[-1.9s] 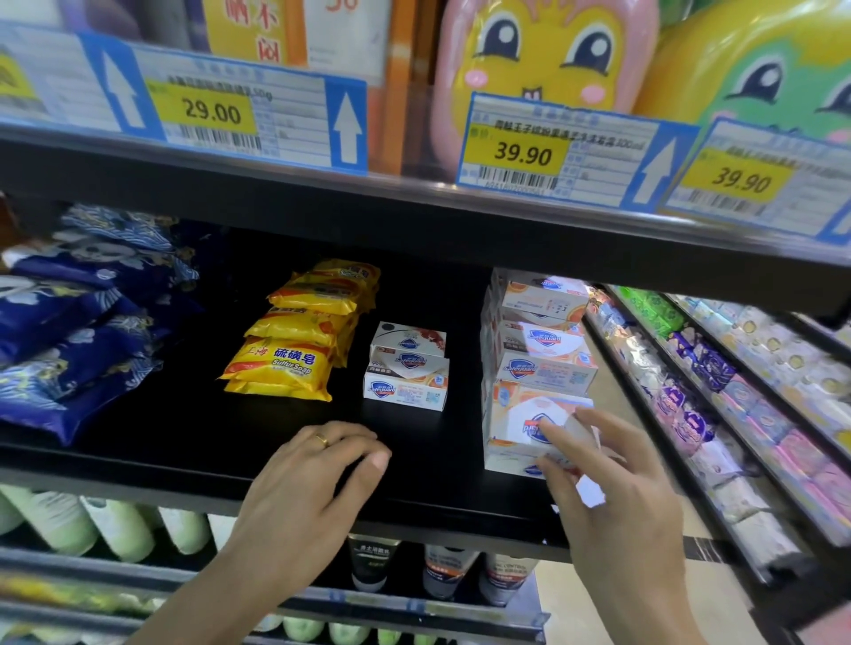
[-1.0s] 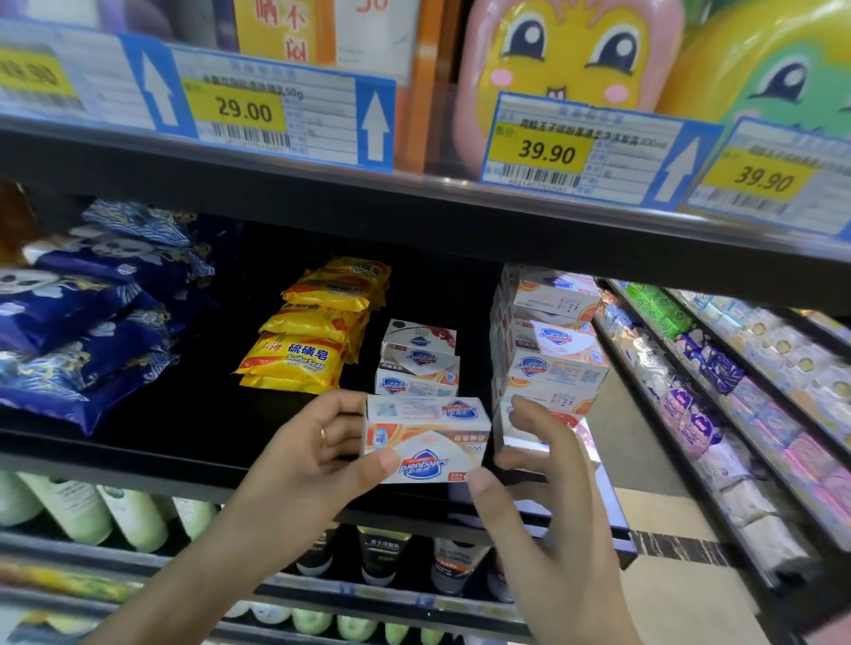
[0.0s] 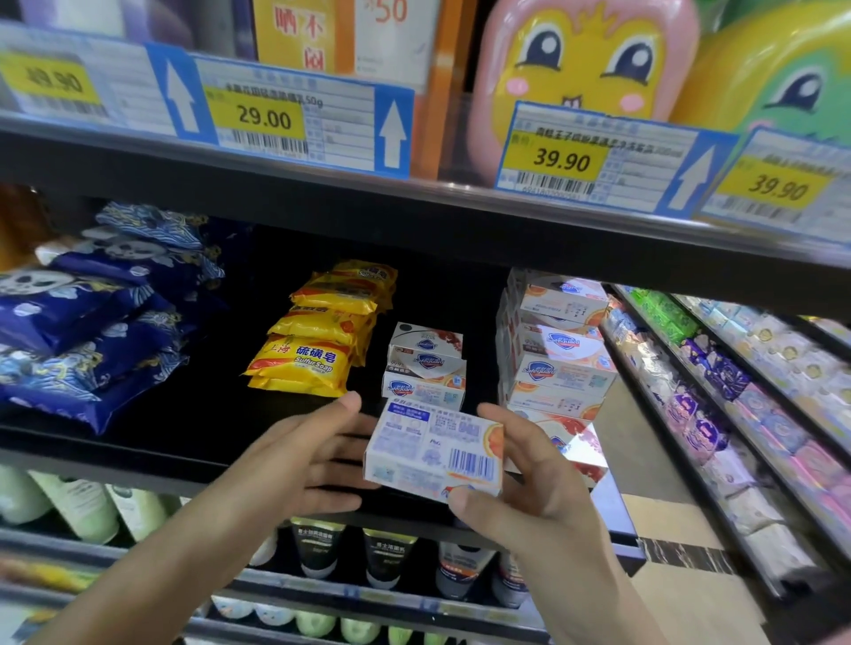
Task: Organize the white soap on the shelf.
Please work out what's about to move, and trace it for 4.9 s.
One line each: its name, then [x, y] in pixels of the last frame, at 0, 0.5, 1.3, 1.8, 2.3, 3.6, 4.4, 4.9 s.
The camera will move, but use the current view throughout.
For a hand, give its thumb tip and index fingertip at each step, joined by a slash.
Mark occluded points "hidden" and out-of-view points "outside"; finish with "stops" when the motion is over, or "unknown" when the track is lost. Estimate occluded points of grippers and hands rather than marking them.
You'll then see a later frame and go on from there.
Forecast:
white and orange Safeguard soap box: [435, 452] [425, 465] [429, 463] [416, 467] [420, 441] [434, 398] [429, 393] [429, 393]
white and red pomegranate soap box: [565, 443] [565, 443] [565, 443] [565, 443] [565, 443] [544, 451] [458, 448] [438, 445]
left hand: [382, 406]/[391, 432] [400, 456]/[409, 450] [398, 500]/[407, 439] [409, 497]/[415, 395] [420, 482]/[425, 390] [420, 424]/[427, 390] [442, 449]/[433, 424] [414, 475]/[411, 420]
right hand: [452, 513]/[473, 420] [442, 532]/[460, 433] [463, 455]/[439, 461] [451, 521]/[453, 436] [475, 500]/[500, 421] [531, 487]/[543, 438] [463, 488]/[482, 427] [480, 436]/[489, 409]

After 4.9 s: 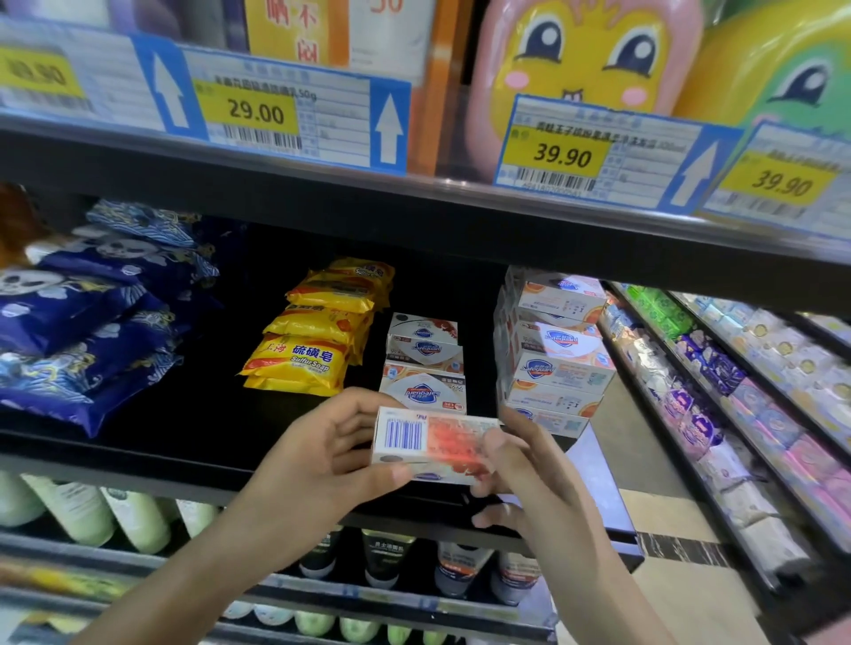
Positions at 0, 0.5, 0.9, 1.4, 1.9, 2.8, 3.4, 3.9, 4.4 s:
white and red pomegranate soap box: [436, 446] [434, 455] [432, 452] [424, 452] [426, 439] [445, 361] [448, 332] [451, 310] [451, 310]
left hand: [412, 476]/[409, 420] [349, 478]/[383, 388] [396, 432]/[413, 441] [406, 467]/[407, 428] [404, 490]/[402, 419] [432, 392]/[439, 323] unknown
right hand: [478, 436]/[487, 408] [466, 483]/[464, 428] [464, 512]/[474, 435] [452, 504]/[477, 402] [475, 426]/[440, 440] [475, 497]/[479, 427] [467, 496]/[454, 477] [477, 487]/[470, 470] [546, 399]/[557, 338]

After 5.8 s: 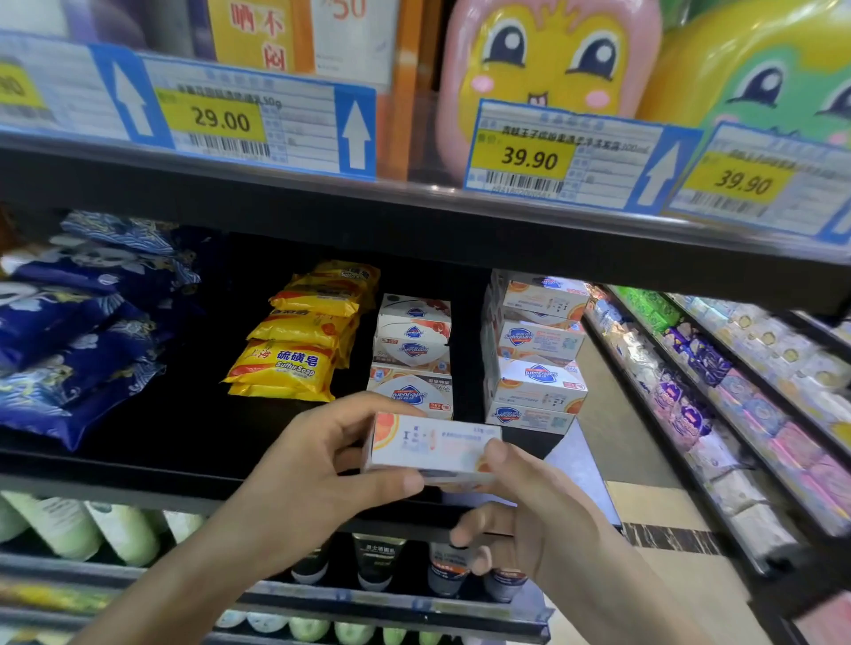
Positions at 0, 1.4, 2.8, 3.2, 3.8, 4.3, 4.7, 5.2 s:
white and orange Safeguard soap box: [433, 447] [430, 451] [424, 461] [414, 441] [426, 328] [418, 336] [418, 344] [415, 343]
left hand: [422, 482]/[426, 424] [408, 484]/[404, 432] [398, 470]/[407, 439] [401, 455]/[387, 421] [419, 317]/[405, 322] [401, 347]/[376, 304] [402, 349]/[382, 322] [389, 415]/[377, 340]
right hand: [476, 433]/[451, 429] [464, 504]/[485, 402] [452, 523]/[464, 430] [451, 524]/[479, 404] [462, 499]/[463, 441] [465, 501]/[461, 450] [464, 501]/[459, 452] [529, 420]/[539, 382]

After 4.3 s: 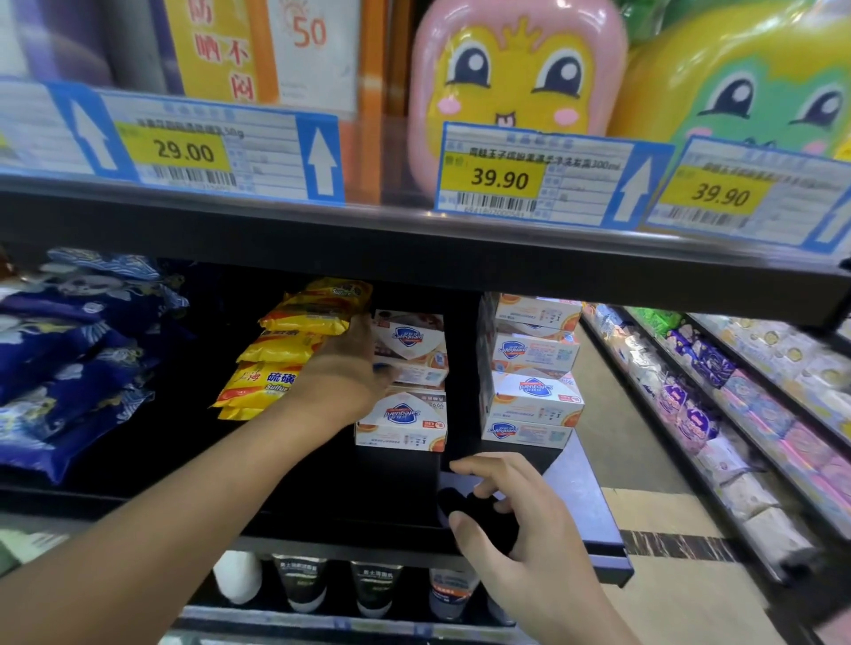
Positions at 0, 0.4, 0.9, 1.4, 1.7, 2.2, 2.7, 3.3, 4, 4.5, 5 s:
white and orange Safeguard soap box: [535, 399] [535, 399] [531, 400] [530, 400] [480, 437] [430, 457] [433, 496] [420, 478] [428, 463] [423, 484] [413, 458]
left hand: [393, 364]/[367, 321] [395, 366]/[373, 338] [380, 436]/[366, 359] [375, 490]/[379, 452] [403, 437]/[424, 437] [412, 473]/[410, 431] [407, 526]/[414, 456] [386, 458]/[411, 452] [408, 514]/[406, 444] [406, 548]/[405, 431] [403, 511]/[386, 406]
right hand: [459, 525]/[454, 471] [458, 525]/[452, 473] [524, 436]/[533, 397] [534, 435]/[525, 387] [492, 474]/[475, 424] [497, 510]/[507, 413] [465, 510]/[446, 462] [454, 537]/[456, 440] [484, 450]/[462, 445] [468, 528]/[449, 454] [454, 525]/[468, 428]

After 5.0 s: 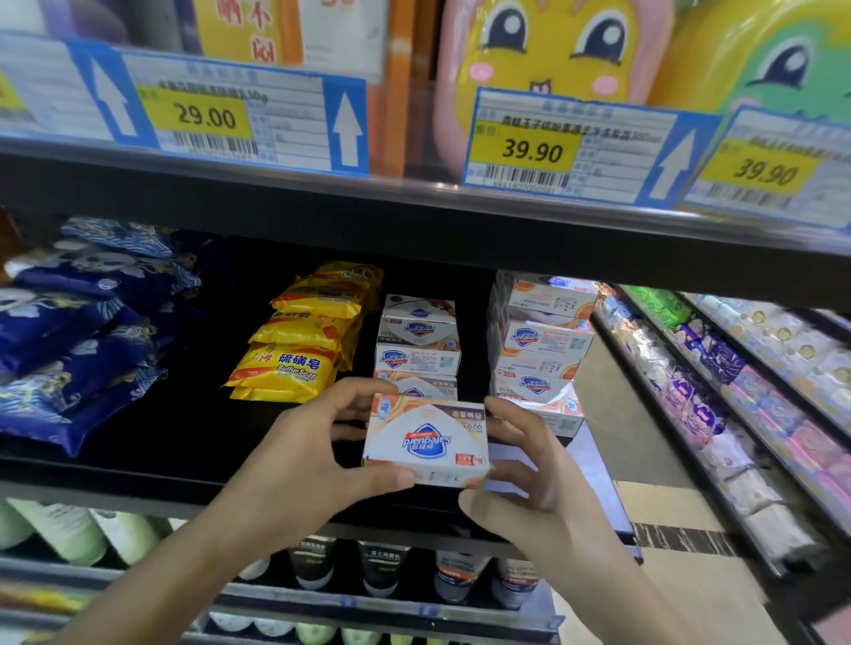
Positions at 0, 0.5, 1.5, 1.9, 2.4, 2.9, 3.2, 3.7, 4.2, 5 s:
white and orange Safeguard soap box: [427, 440] [414, 387] [416, 377] stops
white and orange Safeguard soap box: [539, 400] [539, 400] [531, 401] [536, 409] [467, 443] [455, 448] [454, 462] [449, 450] [442, 452] [446, 459]
left hand: [416, 492]/[399, 388] [404, 410]/[372, 334] [367, 464]/[383, 436] [395, 446]/[408, 441] [435, 444]/[435, 418] [431, 477]/[422, 420] [414, 493]/[426, 424] [399, 417]/[414, 429] [419, 466]/[427, 426] [436, 511]/[423, 399]
right hand: [465, 507]/[480, 412] [467, 495]/[468, 481] [529, 436]/[529, 388] [533, 449]/[531, 411] [487, 489]/[514, 414] [502, 435]/[477, 438] [493, 475]/[469, 440] [479, 512]/[482, 422] [472, 501]/[491, 399] [489, 446]/[461, 428]

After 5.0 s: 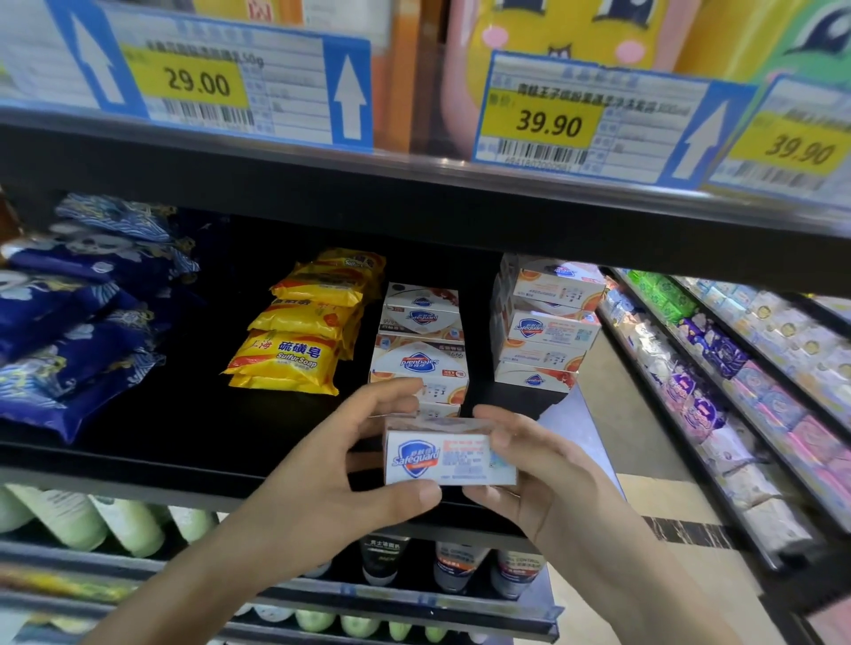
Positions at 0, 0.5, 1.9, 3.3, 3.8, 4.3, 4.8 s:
white and orange Safeguard soap box: [449, 452] [440, 422] [429, 286] stops
white and orange Safeguard soap box: [558, 283] [558, 283] [558, 283] [545, 282] [548, 292] [489, 434] [459, 443]
left hand: [438, 504]/[426, 390] [432, 471]/[421, 370] [420, 287]/[423, 255] [397, 458]/[409, 445] [396, 458]/[408, 448] [458, 424]/[463, 439] [421, 444]/[425, 419]
right hand: [493, 438]/[464, 419] [505, 462]/[493, 389] [502, 488]/[484, 470] [521, 290]/[562, 262] [516, 296]/[561, 269] [436, 483]/[494, 408] [509, 457]/[527, 402]

